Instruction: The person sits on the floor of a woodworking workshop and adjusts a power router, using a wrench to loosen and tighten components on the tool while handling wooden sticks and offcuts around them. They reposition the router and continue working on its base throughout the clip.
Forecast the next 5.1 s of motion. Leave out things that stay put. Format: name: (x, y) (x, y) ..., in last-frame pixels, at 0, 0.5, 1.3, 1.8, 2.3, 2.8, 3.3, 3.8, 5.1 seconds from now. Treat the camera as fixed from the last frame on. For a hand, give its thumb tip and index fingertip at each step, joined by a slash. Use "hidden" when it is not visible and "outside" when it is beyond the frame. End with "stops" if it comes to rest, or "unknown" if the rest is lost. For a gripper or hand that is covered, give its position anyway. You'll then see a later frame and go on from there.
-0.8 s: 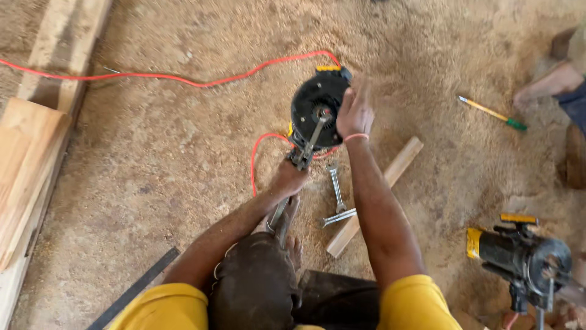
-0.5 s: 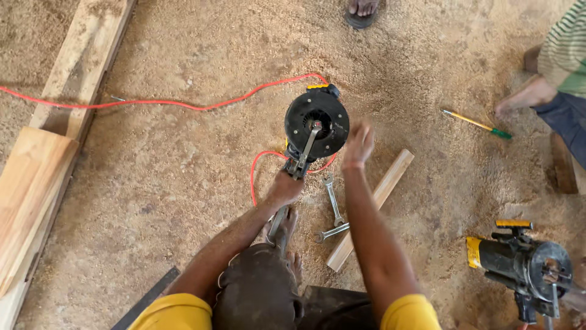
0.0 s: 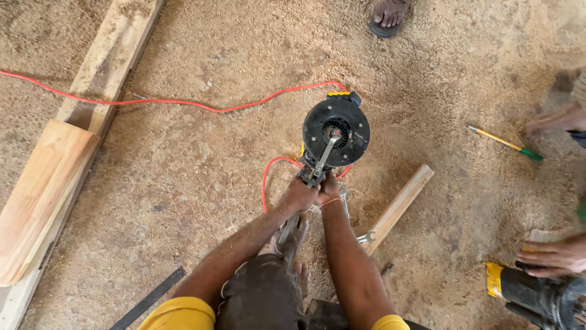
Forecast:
black and yellow power router with metal guide: (334, 137) (324, 140) (333, 136) (342, 128) (344, 129) (341, 131) (330, 139) (325, 140) (305, 139)
left hand: (317, 187)/(314, 190) (311, 182)/(305, 175) (315, 184)/(309, 183) (321, 178)/(315, 168) (323, 182)/(314, 171) (324, 181)/(315, 173) (313, 188)/(305, 190) (312, 190)/(308, 190) (299, 196)/(290, 196)
right hand: (323, 156)/(310, 155) (319, 159)/(303, 156) (324, 159)/(314, 152) (330, 153)/(319, 148) (329, 152)/(319, 147) (330, 154)/(317, 148) (326, 165)/(316, 154) (314, 169)/(303, 165) (306, 174)/(296, 167)

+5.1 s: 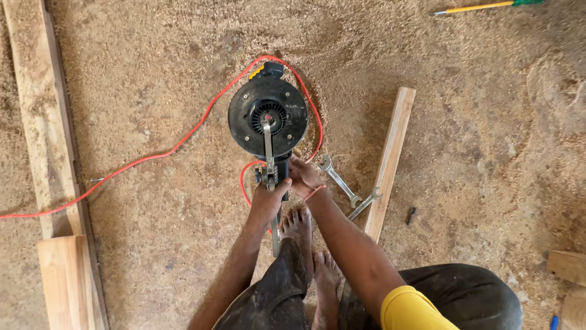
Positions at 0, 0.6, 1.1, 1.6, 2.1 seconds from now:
black and yellow power router with metal guide: (268, 122) (271, 121) (297, 105) (304, 105) (314, 97)
left hand: (289, 182)/(284, 184) (289, 183)/(273, 182) (243, 106)/(247, 106) (256, 85)/(263, 78) (269, 73)/(269, 80)
right hand: (290, 155)/(278, 153) (301, 151)/(304, 138) (311, 161)/(300, 161) (338, 156)/(329, 163) (340, 148)/(333, 151)

